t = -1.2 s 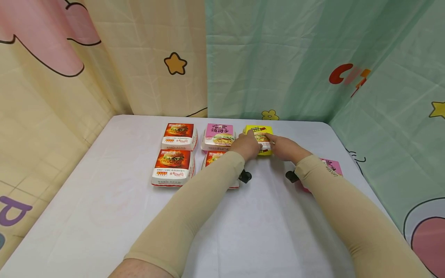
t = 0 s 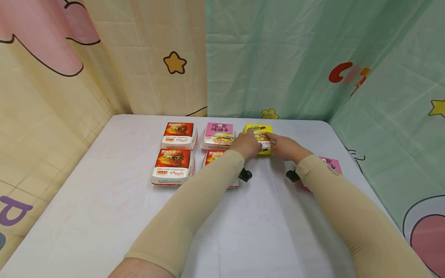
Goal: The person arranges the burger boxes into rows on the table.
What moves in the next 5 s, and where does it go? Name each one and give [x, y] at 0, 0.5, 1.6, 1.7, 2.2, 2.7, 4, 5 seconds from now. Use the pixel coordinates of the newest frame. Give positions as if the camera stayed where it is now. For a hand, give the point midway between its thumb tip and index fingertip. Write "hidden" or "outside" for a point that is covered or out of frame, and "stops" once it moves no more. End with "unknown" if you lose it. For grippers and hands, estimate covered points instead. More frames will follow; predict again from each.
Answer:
pink burger box: [323, 175] [323, 175] [323, 175] [323, 175] [317, 174] [299, 174] [271, 172] [268, 172]
left hand: [254, 138] [253, 137] [282, 148] [284, 152] [295, 169] [289, 170] [265, 166] [262, 166]
right hand: [267, 138] [267, 138] [300, 141] [308, 148] [316, 167] [294, 167] unknown

